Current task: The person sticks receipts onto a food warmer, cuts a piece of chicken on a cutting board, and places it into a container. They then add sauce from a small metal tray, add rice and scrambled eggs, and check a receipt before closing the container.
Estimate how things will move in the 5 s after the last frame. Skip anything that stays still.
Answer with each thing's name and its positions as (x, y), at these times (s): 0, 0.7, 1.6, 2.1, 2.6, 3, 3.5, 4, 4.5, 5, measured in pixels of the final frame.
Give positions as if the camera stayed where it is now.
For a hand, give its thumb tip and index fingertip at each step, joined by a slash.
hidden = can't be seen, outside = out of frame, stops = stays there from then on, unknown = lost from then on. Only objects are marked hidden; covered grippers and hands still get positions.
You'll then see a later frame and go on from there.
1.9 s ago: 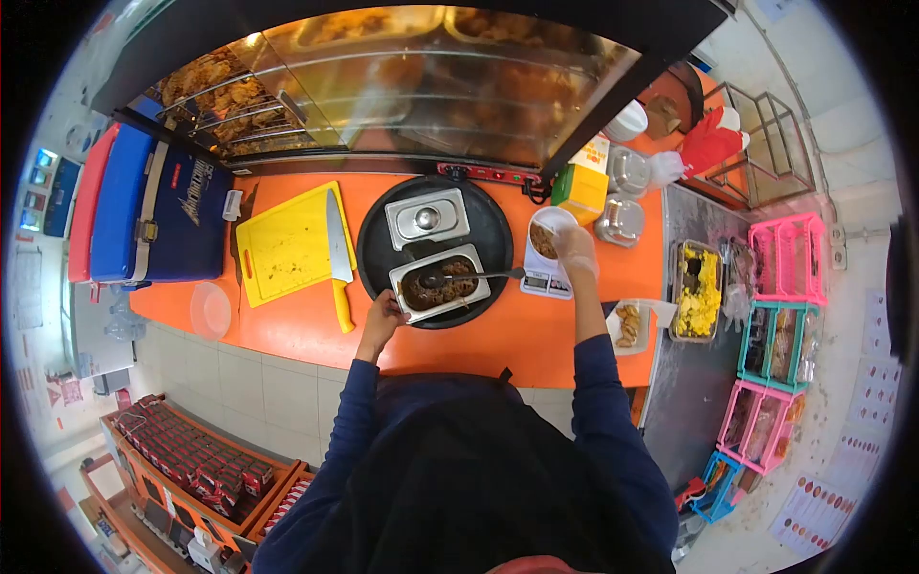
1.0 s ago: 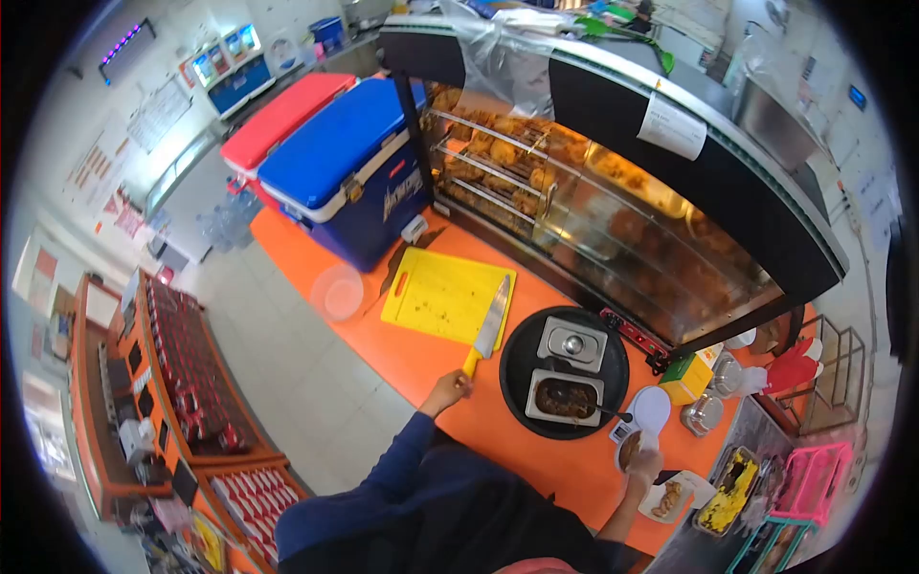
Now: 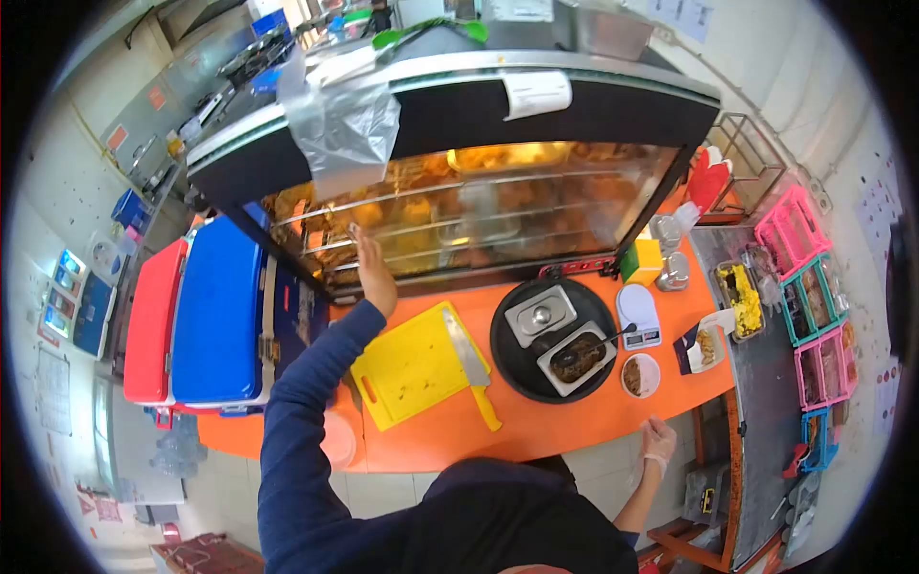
sliding glass door of the food warmer: (452, 222) (388, 220) stops
steel pan lid: (541, 316) (541, 316) (530, 314) (576, 351) (570, 360) stops
long printed receipt: (340, 339) (343, 344) (420, 409) (447, 346) (475, 173) (584, 149) (680, 382) stops
short printed receipt: (537, 93) (537, 93) (537, 93) (537, 93) (537, 93) (593, 118) (683, 381) (682, 380) (683, 381) (685, 371)
black plastic scoop: (730, 283) (730, 283) (730, 283) (730, 283) (730, 283) (730, 283) (730, 283) (738, 273) (741, 310) (724, 342)
left hand: (388, 268)/(384, 241) (343, 331)/(342, 322) (411, 399)/(410, 393) (446, 337)/(447, 317) (482, 153)/(469, 154) (582, 130)/(575, 134) (679, 384)/(674, 384) (679, 378)/(671, 378) (678, 373)/(672, 375) (678, 386)/(673, 379)
right hand: (647, 419)/(649, 418) (585, 390)/(590, 398) (557, 289)/(557, 288) (573, 373)/(572, 369) (560, 384)/(562, 379) (627, 389)/(626, 390) (758, 330)/(757, 331) (744, 280)/(744, 270) (748, 311)/(749, 309) (732, 340)/(726, 337)

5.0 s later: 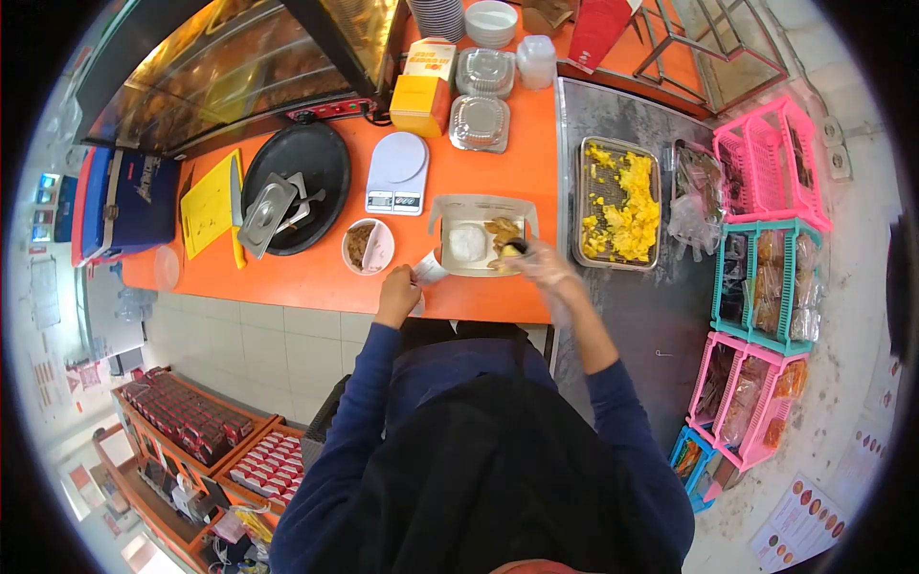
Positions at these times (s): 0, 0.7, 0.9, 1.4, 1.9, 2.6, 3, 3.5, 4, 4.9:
long printed receipt: (425, 273) (417, 273) (412, 281) (400, 281) (389, 280) (405, 244) (327, 277) (218, 288) (218, 275) (530, 158)
black plastic scoop: (514, 250) (481, 237) (474, 257) (486, 263) (585, 226) (614, 231) (430, 264) (370, 257) (414, 240) (607, 235)
scoopful of scrambled egg: (508, 254) (453, 259) stops
scoopful of scrambled egg: hidden hidden hidden hidden hidden (612, 229) (431, 259) (365, 264) (373, 261) (373, 261)
left hand: (416, 282)/(412, 269) (417, 289)/(431, 270) (410, 293)/(440, 276) (410, 293)/(438, 287) (394, 289)/(397, 254) (424, 292)/(397, 177) (342, 320)/(329, 236) (236, 327)/(214, 259) (236, 319)/(213, 242) (555, 214)/(514, 124)
right hand: (507, 252)/(516, 244) (471, 252)/(479, 235) (466, 267)/(474, 254) (493, 268)/(500, 265) (573, 222)/(591, 208) (605, 232)/(617, 239) (419, 271)/(427, 277) (368, 262)/(377, 253) (398, 248)/(410, 254) (707, 176)/(716, 174)

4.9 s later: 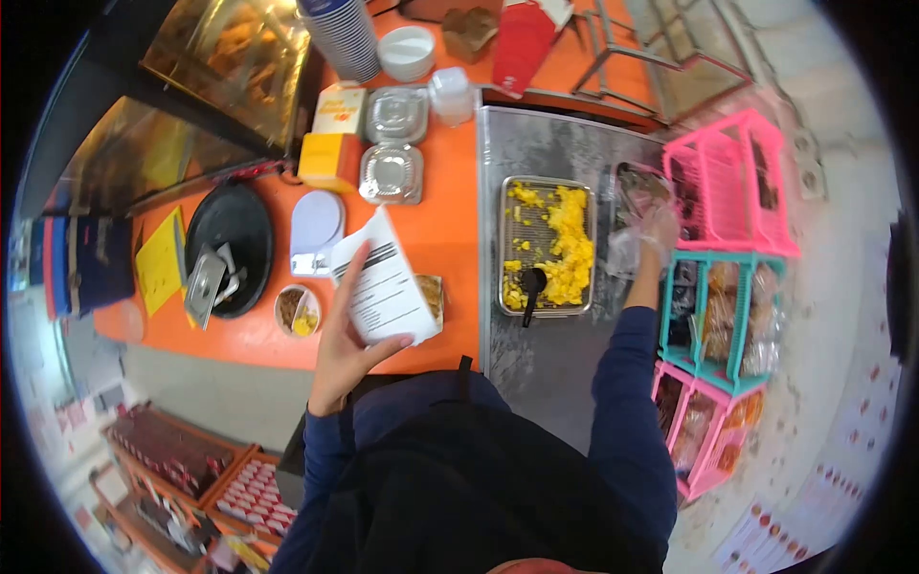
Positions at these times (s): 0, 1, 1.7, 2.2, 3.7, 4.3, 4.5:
long printed receipt: (385, 283) (406, 319) hidden hidden (449, 381) (275, 377) (249, 388)
green sauce packet: hidden (557, 308) (394, 289) (401, 286) stops
green sauce packet: hidden (571, 333) (280, 315) hidden (299, 317) stops
brown sauce packet: hidden hidden hidden hidden hidden (712, 361) (500, 358)
left hand: (414, 341)/(368, 242) (421, 346)/(420, 296) (296, 312)/(292, 310) (302, 303)/(295, 295) (470, 434)/(457, 347) (320, 401)/(259, 350) (283, 398)/(233, 364)
right hand: (650, 207)/(661, 203) (598, 320)/(585, 309) (388, 297)/(421, 289) (437, 354)/(464, 353) (749, 322)/(755, 326) (713, 360)/(713, 334) (507, 363)/(489, 342)

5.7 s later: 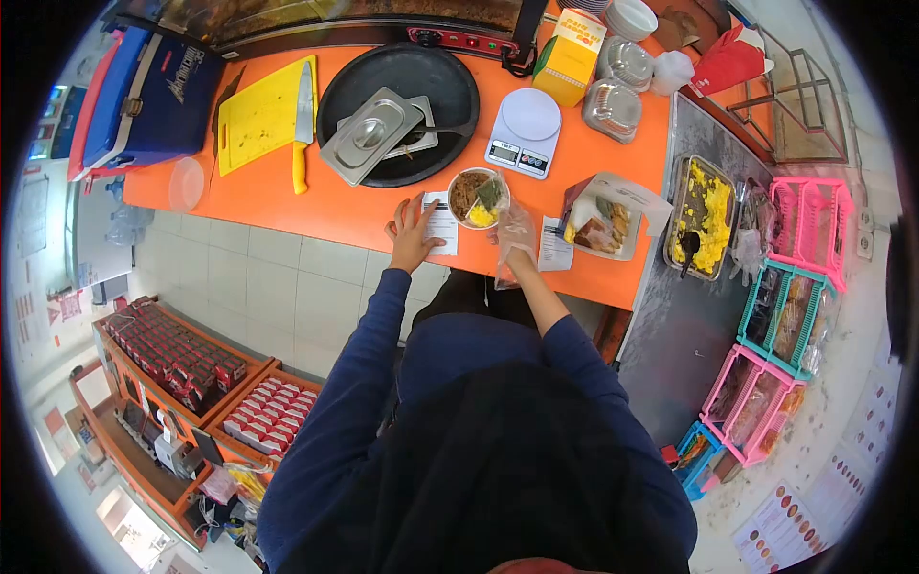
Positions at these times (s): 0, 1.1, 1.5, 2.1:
brown sauce packet: (595, 234) (601, 232) (654, 257) hidden
left hand: (442, 240)/(437, 201) (587, 232)/(603, 225) (607, 232)/(615, 220) (736, 107)/(741, 93)
right hand: (503, 205)/(500, 196) (619, 238)/(621, 235) (684, 257)/(683, 254) (852, 295)/(854, 298)

